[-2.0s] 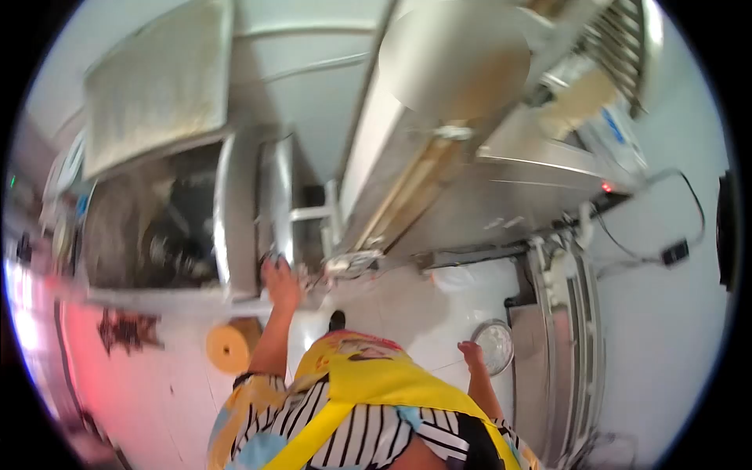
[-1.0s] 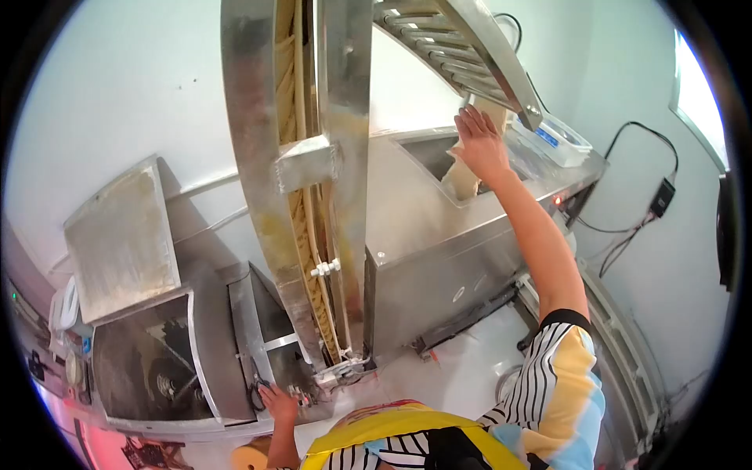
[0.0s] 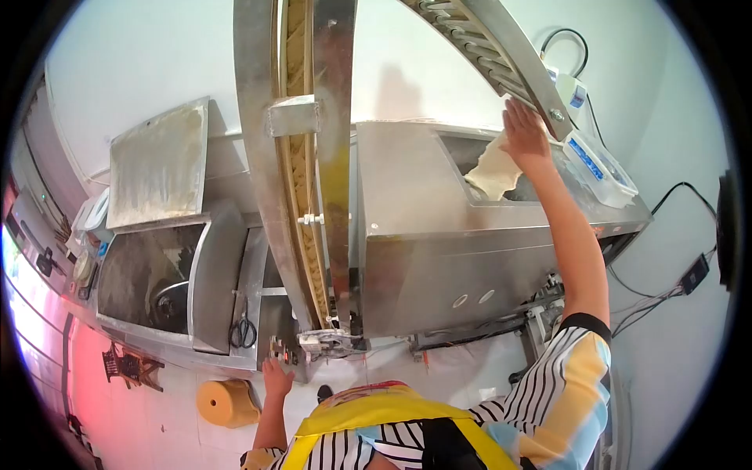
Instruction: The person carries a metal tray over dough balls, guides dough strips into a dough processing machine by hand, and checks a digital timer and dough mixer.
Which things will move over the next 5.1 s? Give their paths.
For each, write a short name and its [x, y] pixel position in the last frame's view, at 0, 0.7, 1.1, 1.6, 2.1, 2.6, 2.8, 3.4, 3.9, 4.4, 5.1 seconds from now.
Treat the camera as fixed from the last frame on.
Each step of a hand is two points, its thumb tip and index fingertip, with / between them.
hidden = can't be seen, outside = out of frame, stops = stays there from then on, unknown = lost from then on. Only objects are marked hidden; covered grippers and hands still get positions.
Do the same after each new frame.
long pale dough strip: [496, 167] [504, 153] [502, 154] [494, 157] stops
left hand: [295, 375]/[274, 358] [285, 407]/[273, 411] [295, 409]/[280, 408] [288, 435]/[277, 436] [233, 450]/[225, 449] outside outside [117, 305]/[115, 300] [123, 304]/[122, 306] stops
right hand: [502, 144]/[509, 111] [462, 193]/[463, 180] [460, 195]/[467, 185] [474, 211]/[474, 201] [243, 401]/[237, 387] [177, 334]/[180, 312] [176, 295]/[194, 271] [187, 282]/[201, 265] stops

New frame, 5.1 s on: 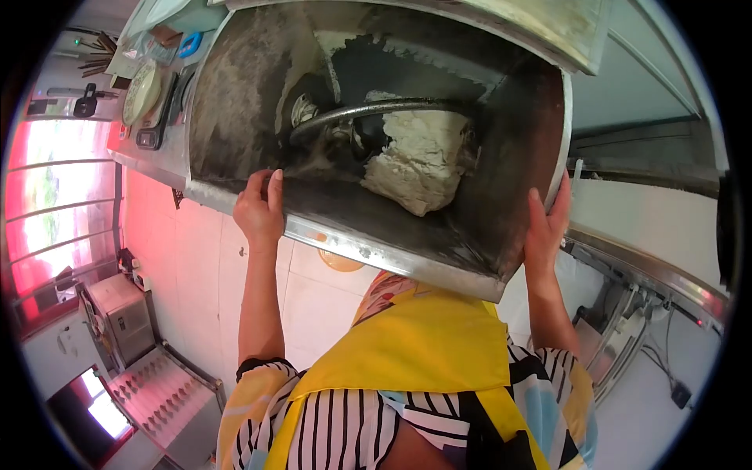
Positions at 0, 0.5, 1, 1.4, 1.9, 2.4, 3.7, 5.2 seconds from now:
left hand: [279, 174]/[272, 177] [278, 177]/[271, 177] [274, 166]/[261, 158] [587, 366]/[608, 357] unknown
right hand: [536, 191]/[561, 166] [548, 233]/[566, 209] [453, 386]/[450, 390] [487, 377]/[484, 378] [497, 413]/[489, 413] [487, 389]/[475, 386] [498, 396]/[487, 393] [502, 394]/[496, 392]

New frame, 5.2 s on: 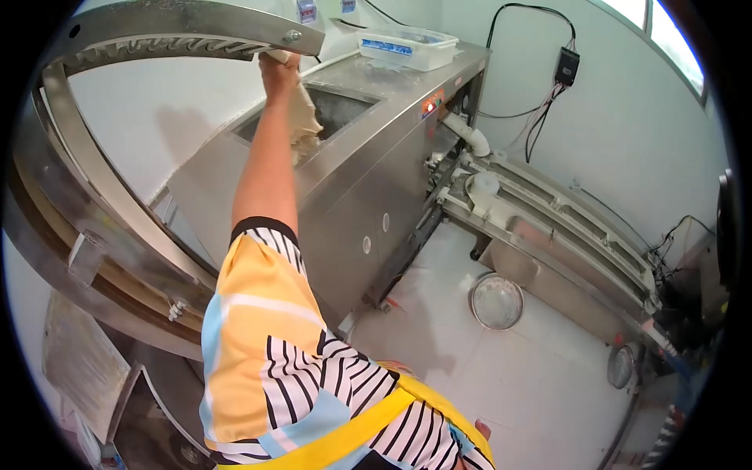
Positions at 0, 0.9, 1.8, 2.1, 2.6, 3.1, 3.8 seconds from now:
long pale dough strip: [302, 117] [288, 117] [266, 129] [291, 135] hidden hidden hidden
left hand: [301, 50]/[279, 44] [286, 68]/[268, 62] [292, 77]/[273, 68] [369, 96]/[340, 75] [478, 386]/[488, 372] [521, 414]/[521, 409] unknown
right hand: [475, 420]/[474, 423] [464, 421]/[462, 427] [469, 414]/[467, 419] [459, 421]/[458, 426] outside outside outside

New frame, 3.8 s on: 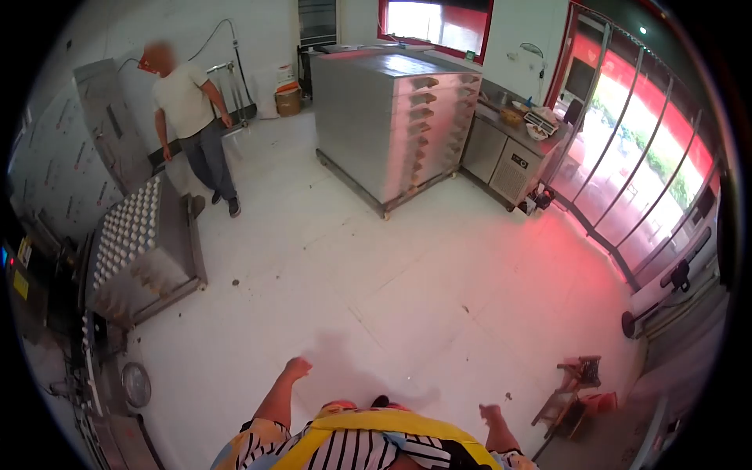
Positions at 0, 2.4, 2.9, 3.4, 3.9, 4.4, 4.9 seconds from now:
large metal steamer tray with blue liner: [394, 63] [398, 64] [330, 80] [251, 105] [179, 138] [138, 159] [103, 179]
left hand: [308, 373]/[304, 370] [401, 67]/[398, 67] [310, 100]/[310, 101] [221, 131]/[223, 131] [174, 154]/[175, 154] [140, 172]/[142, 172] [108, 191]/[111, 189]
right hand: [480, 409]/[481, 410] [465, 59]/[459, 59] [405, 67]/[397, 68] [337, 93]/[330, 98] [277, 169]/[276, 173] [236, 197]/[237, 198] [188, 212]/[189, 212]

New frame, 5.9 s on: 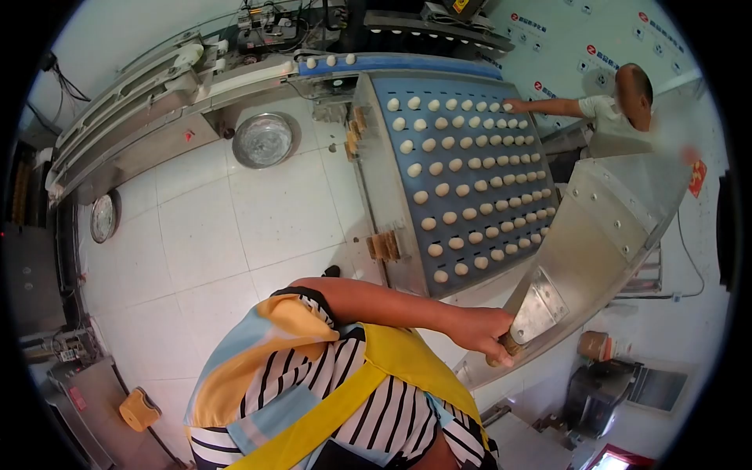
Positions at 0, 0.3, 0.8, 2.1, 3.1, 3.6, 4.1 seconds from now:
large metal steamer tray with blue liner: [590, 249] [585, 247] [583, 245] [558, 241] [448, 120] [438, 113] [444, 108]
left hand: [507, 365]/[514, 353] [505, 362]/[512, 348] [502, 357]/[509, 345] [493, 302]/[492, 295] [373, 98]/[376, 98] [369, 100]/[373, 103] [281, 187]/[280, 179]
right hand: [458, 375]/[456, 374] [458, 373]/[456, 371] [459, 373]/[456, 370] [462, 379]/[459, 375] [428, 267]/[423, 261] [416, 256]/[408, 251] [364, 204]/[359, 207]

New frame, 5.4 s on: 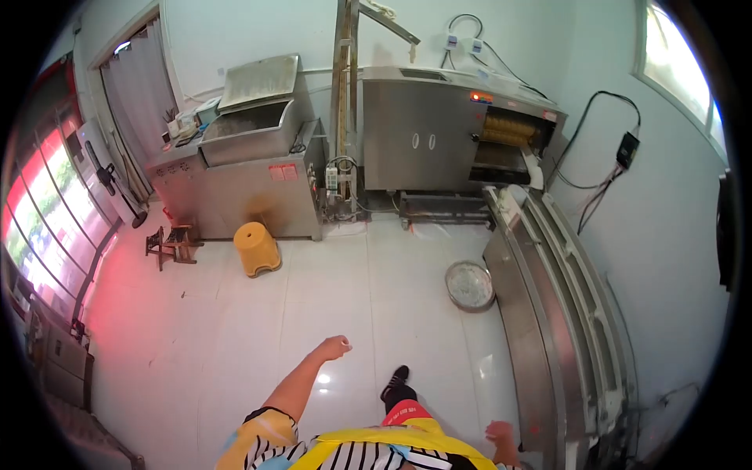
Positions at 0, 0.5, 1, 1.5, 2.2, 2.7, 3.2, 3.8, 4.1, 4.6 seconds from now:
left hand: [347, 348]/[342, 347] [274, 317]/[273, 321] [317, 187]/[317, 190] [337, 192]/[337, 195] [349, 167]/[347, 170] [354, 176]/[353, 180] [355, 178]/[352, 181] [358, 184]/[355, 187] [358, 193]/[358, 198] [352, 197]/[352, 202]
right hand: [487, 433]/[489, 431] [459, 113]/[459, 117] [425, 32]/[424, 33] [419, 38]/[412, 33] [428, 60]/[426, 54] [420, 52]/[423, 40] [418, 53]/[420, 45] [415, 53]/[415, 46] [422, 58]/[424, 50] [399, 136]/[394, 135]

